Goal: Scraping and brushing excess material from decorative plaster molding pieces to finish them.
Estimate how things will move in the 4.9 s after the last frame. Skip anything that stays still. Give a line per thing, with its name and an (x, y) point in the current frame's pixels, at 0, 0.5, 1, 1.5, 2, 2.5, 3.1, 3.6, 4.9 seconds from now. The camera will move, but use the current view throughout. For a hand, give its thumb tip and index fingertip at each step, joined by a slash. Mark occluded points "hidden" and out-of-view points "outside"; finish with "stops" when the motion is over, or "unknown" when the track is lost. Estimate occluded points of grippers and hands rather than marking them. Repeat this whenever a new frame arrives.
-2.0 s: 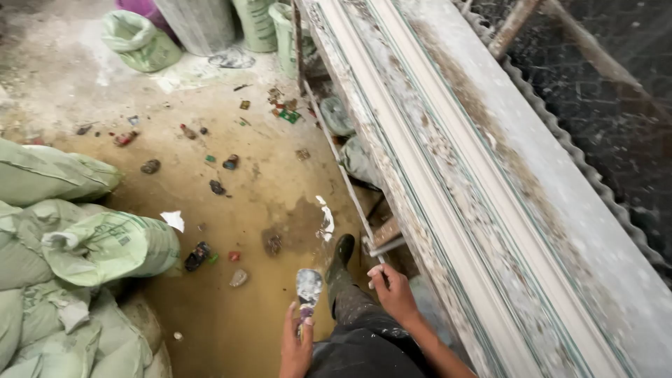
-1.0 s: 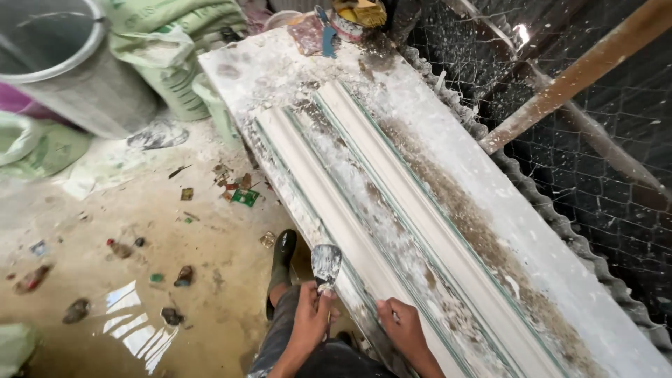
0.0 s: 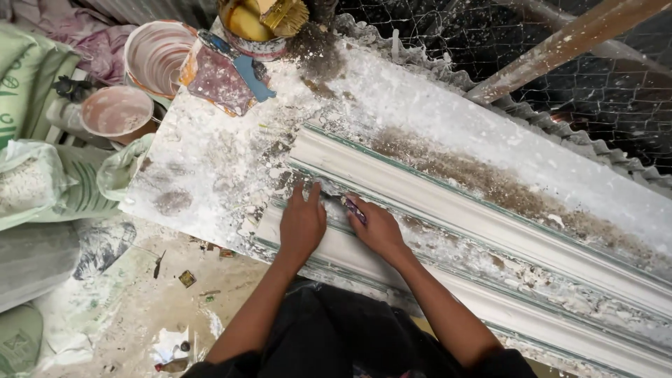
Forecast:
metal putty scraper: (346, 204) (338, 200) (326, 200) (291, 203) (278, 186) (265, 180) (304, 196) (316, 202) (355, 232)
left hand: (321, 204)/(314, 183) (316, 197)/(320, 186) (304, 194)/(308, 185) (305, 220)/(302, 215) (265, 206)/(260, 197) (249, 178)/(250, 170) (285, 199)/(289, 191) (298, 204)/(298, 196) (330, 231)/(342, 226)
right hand: (351, 215)/(349, 194) (348, 212)/(346, 199) (332, 210)/(333, 196) (310, 243)/(312, 220) (409, 264)/(426, 251) (411, 271)/(424, 258) (404, 277)/(419, 263) stops

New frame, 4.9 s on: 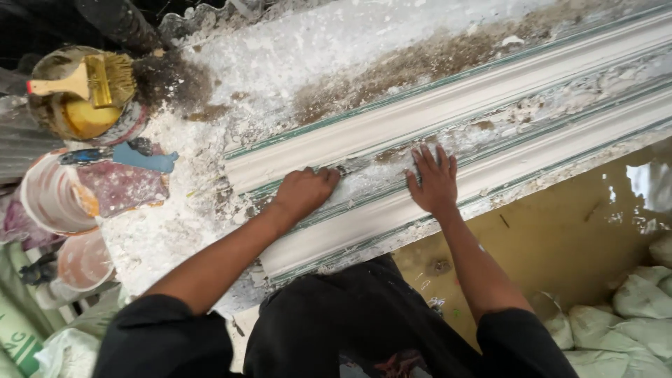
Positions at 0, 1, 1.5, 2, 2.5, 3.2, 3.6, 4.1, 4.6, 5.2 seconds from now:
metal putty scraper: (342, 169) (314, 169) (439, 114) (409, 139) (456, 127) (491, 112) (459, 119) (546, 95) (518, 119) (530, 87)
left hand: (322, 186)/(328, 173) (302, 179)/(296, 177) (431, 120)/(422, 120) (403, 153)/(395, 141) (437, 142)/(442, 127) (476, 123)/(470, 123) (452, 131)/(440, 132) (535, 111)/(529, 101) (493, 139)/(510, 129) (528, 96)/(517, 84)
right hand: (411, 172)/(417, 149) (405, 172)/(410, 150) (468, 146)/(470, 128) (551, 109)/(560, 88) (544, 118)/(552, 96) (546, 121)/(560, 101) (548, 120)/(562, 98) (548, 123)/(562, 103) (555, 118)/(565, 98) (618, 83)/(623, 68)

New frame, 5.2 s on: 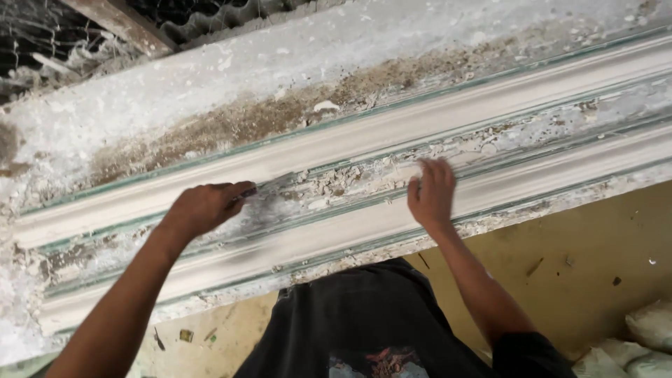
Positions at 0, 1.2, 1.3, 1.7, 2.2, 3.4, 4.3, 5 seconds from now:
metal putty scraper: (264, 187) (377, 158) (384, 154) (327, 167) (348, 164) (474, 151) (451, 146) (410, 154)
left hand: (245, 201)/(249, 183) (358, 168)/(357, 165) (365, 162)/(354, 163) (316, 178)/(302, 172) (318, 170)/(341, 155) (455, 169)/(450, 164) (434, 154)/(429, 152) (378, 166)/(408, 154)
right hand: (414, 180)/(419, 162) (438, 176)/(450, 154) (439, 177)/(452, 154) (462, 166)/(478, 146) (457, 165)/(470, 142) (456, 176)/(473, 153) (452, 174)/(468, 158) (592, 145)/(608, 125)

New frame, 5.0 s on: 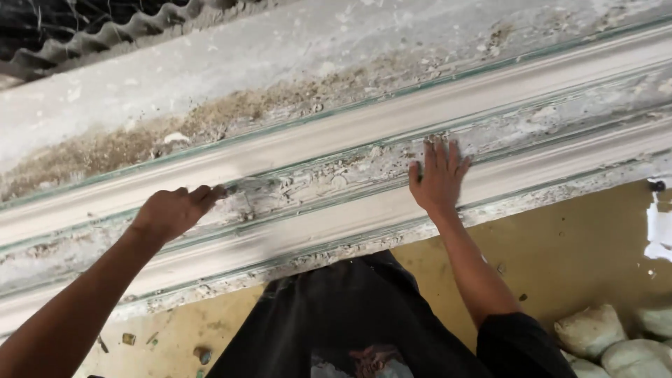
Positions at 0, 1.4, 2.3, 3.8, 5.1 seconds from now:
metal putty scraper: (232, 189) (402, 154) (400, 149) (458, 135) (507, 140)
left hand: (193, 206)/(227, 190) (378, 163)/(379, 161) (388, 160)/(386, 151) (441, 150)/(443, 128) (474, 156)/(488, 140)
right hand: (419, 165)/(431, 144) (417, 171)/(429, 154) (529, 144)/(543, 125) (563, 133)/(579, 114) (565, 128)/(581, 102)

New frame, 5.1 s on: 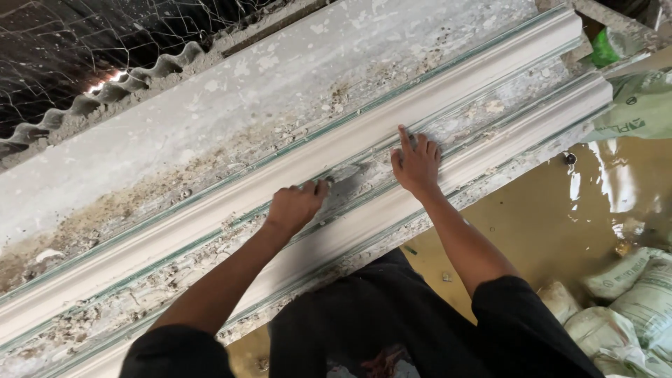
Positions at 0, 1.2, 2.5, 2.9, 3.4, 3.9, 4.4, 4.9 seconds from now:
metal putty scraper: (336, 177) (362, 167) (362, 161) (355, 152) (376, 145) (383, 144) (394, 128) (405, 132)
left hand: (309, 199)/(319, 181) (332, 192)/(351, 169) (357, 177)/(350, 166) (343, 174)/(345, 156) (363, 165)/(368, 150) (359, 159)/(374, 143) (374, 146)/(386, 130) (392, 143)/(395, 138)
right hand: (396, 151)/(401, 126) (473, 124)/(478, 102) (482, 119)/(483, 98) (482, 120)/(483, 96) (481, 121)/(483, 101) (483, 124)/(487, 103) (503, 108)/(511, 85) (504, 105)/(516, 85)

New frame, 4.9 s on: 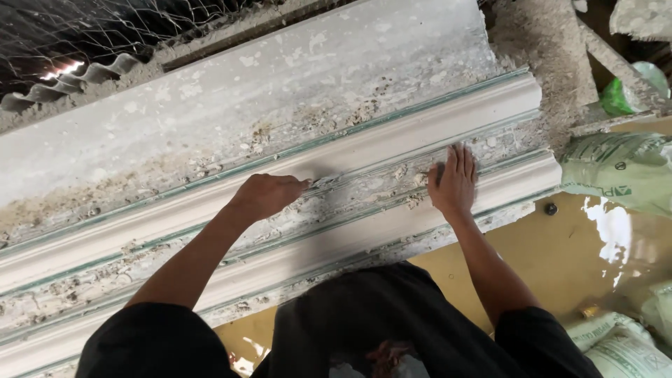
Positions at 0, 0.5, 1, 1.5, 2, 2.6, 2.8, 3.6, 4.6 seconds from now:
metal putty scraper: (316, 184) (323, 181) (323, 181) (328, 180) (326, 181) (306, 193) (311, 197) (331, 192) (356, 187)
left hand: (299, 194)/(306, 188) (309, 191)/(315, 181) (304, 194)/(309, 183) (311, 194)/(315, 183) (306, 196)/(312, 183) (269, 211)/(297, 193) (273, 222)/(298, 201) (298, 210)/(319, 199) (327, 207)/(347, 193)

